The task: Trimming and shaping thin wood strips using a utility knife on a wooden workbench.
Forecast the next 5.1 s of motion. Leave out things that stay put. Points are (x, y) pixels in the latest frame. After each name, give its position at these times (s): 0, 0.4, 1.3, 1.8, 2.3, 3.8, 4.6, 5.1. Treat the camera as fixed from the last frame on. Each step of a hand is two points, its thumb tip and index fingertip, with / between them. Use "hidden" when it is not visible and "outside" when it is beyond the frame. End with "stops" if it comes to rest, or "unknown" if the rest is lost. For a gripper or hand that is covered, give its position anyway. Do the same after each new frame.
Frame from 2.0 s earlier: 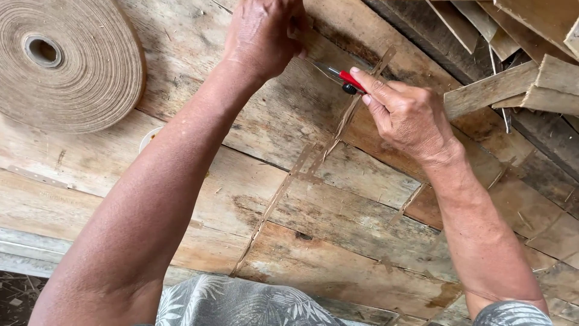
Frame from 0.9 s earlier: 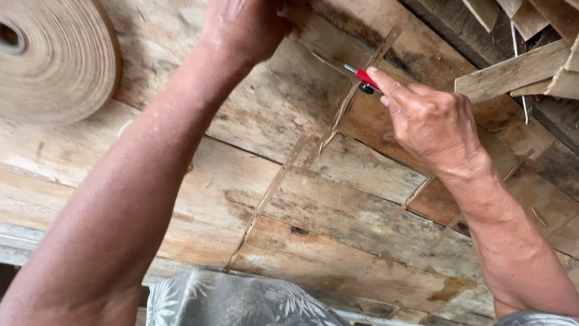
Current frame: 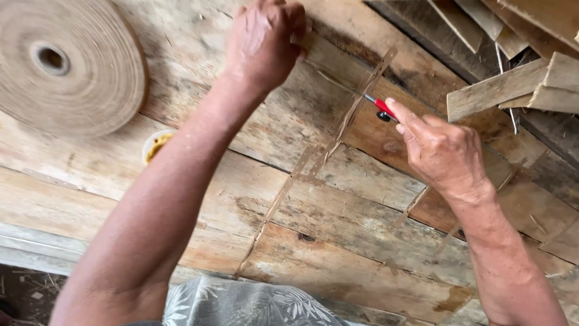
red utility knife: (385, 109) (407, 93) (388, 70) (384, 60) (385, 60) (382, 63) (393, 64) (393, 74)
left hand: (302, 53)/(296, 39) (301, 62)/(321, 58) (324, 76)/(314, 74) (330, 89)/(320, 89) (338, 81)/(333, 90) (256, 215)/(260, 223) (334, 71)/(334, 55) (298, 46)/(301, 41)
right hand: (404, 127)/(393, 102) (405, 108)/(411, 104) (373, 88)/(390, 95) (357, 82)/(388, 90) (361, 85)/(390, 92) (354, 83)/(390, 90) (375, 84)/(393, 97) (376, 88)/(392, 104)

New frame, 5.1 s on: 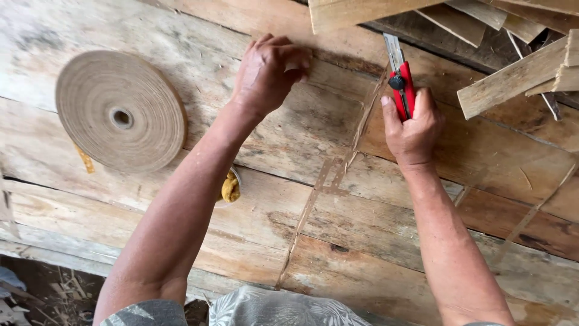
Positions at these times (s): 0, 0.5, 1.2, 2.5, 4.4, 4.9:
red utility knife: (401, 81) (398, 83) (401, 84) (416, 86) (397, 290) (397, 284)
left hand: (305, 73)/(306, 69) (236, 44)/(245, 38) (218, 70)/(173, 27) (175, 114)/(166, 90) (322, 153)/(321, 148) (242, 261)/(236, 235)
right hand: (385, 97)/(405, 110) (385, 98)/(406, 111) (387, 97)/(409, 113) (398, 98)/(420, 119) (384, 295)/(388, 296) (379, 289)/(386, 295)

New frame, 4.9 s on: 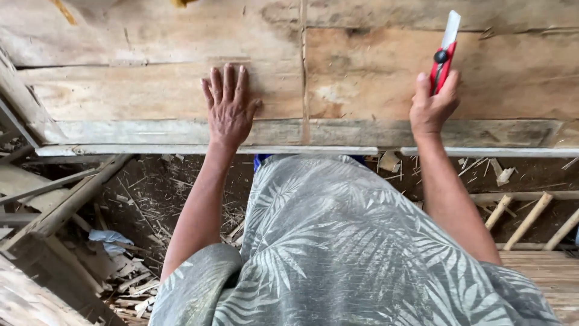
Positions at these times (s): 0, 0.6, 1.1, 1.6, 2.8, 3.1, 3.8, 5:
red utility knife: (443, 57) (449, 79) (439, 133) (459, 119) (384, 137) (354, 133) (349, 129) (383, 130)
left hand: (261, 101)/(243, 67) (256, 102)/(240, 68) (332, 155)/(344, 130) (371, 117)/(381, 115) (357, 147)/(343, 123) stops
right hand: (422, 74)/(432, 81) (429, 94)/(439, 94) (424, 143)/(432, 139) (450, 130)/(458, 126) (391, 146)/(385, 130) (363, 140)/(358, 126) (359, 135)/(352, 121) (392, 136)/(386, 124)

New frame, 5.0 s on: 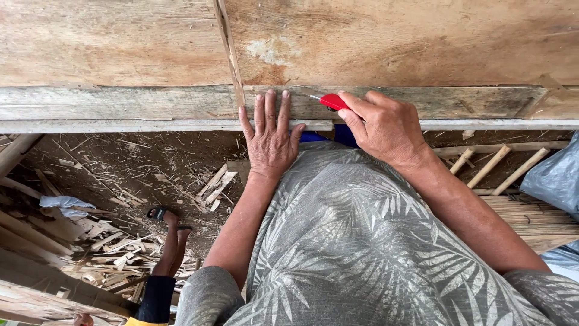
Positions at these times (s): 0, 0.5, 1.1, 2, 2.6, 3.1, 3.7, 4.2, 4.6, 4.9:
red utility knife: (334, 102) (357, 103) (398, 106) (495, 124) outside outside (574, 93) (569, 102) outside outside
left hand: (305, 124)/(288, 94) (304, 125)/(286, 94) (304, 125)/(284, 93) (309, 98)/(305, 89) (373, 70)/(346, 35) (421, 64)/(429, 29) (531, 35)/outside (534, 81)/(573, 39) outside outside
right hand: (344, 111)/(338, 94) (370, 113)/(364, 96) (410, 115)/(405, 98) (483, 134)/(494, 132) outside/(578, 96) (574, 88)/(565, 97) (568, 91)/(556, 99) (563, 105)/(558, 110) outside outside

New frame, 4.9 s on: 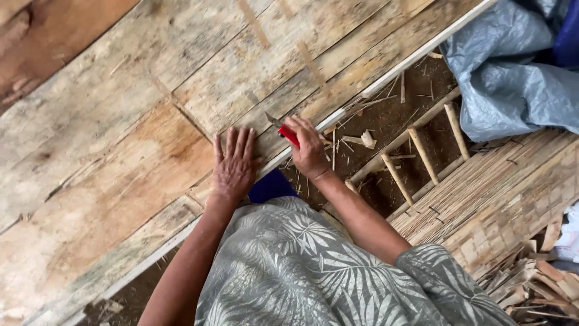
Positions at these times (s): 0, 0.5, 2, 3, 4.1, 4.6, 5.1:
red utility knife: (286, 133) (302, 125) outside outside outside (297, 63) (275, 69)
left hand: (266, 158)/(254, 130) (270, 152)/(256, 126) (372, 17)/outside (410, 7)/outside (407, 21)/outside (279, 149)/(277, 139) (217, 194)/(207, 186)
right hand: (285, 134)/(287, 127) (296, 134)/(295, 125) (399, 5)/outside outside outside (305, 70)/(302, 63) (288, 76)/(289, 69)

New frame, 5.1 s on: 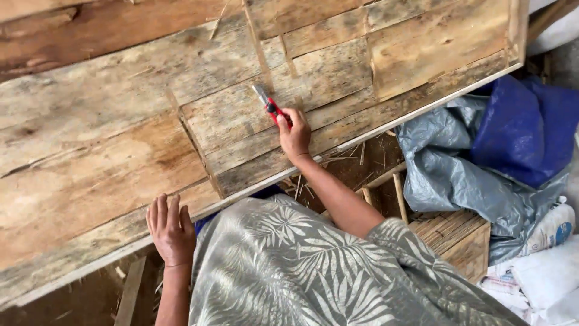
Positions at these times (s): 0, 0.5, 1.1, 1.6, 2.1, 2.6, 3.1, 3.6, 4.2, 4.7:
red utility knife: (272, 108) (229, 129) (200, 140) (155, 158) stops
large roll of brown paper tape: hidden hidden hidden outside outside outside outside outside (180, 242) (250, 173)
small cup with yellow sponge: hidden hidden outside outside outside outside outside outside outside (137, 183)
left hand: (184, 206)/(177, 196) (109, 242)/(90, 234) (17, 281)/(1, 273) outside outside outside outside outside (2, 283)/outside (155, 205)/(120, 143)
right hand: (279, 116)/(282, 111) (242, 132)/(246, 124) (201, 139)/(215, 132) (46, 203)/(49, 193) outside outside outside outside (216, 265)/(228, 244) (291, 178)/(298, 163)

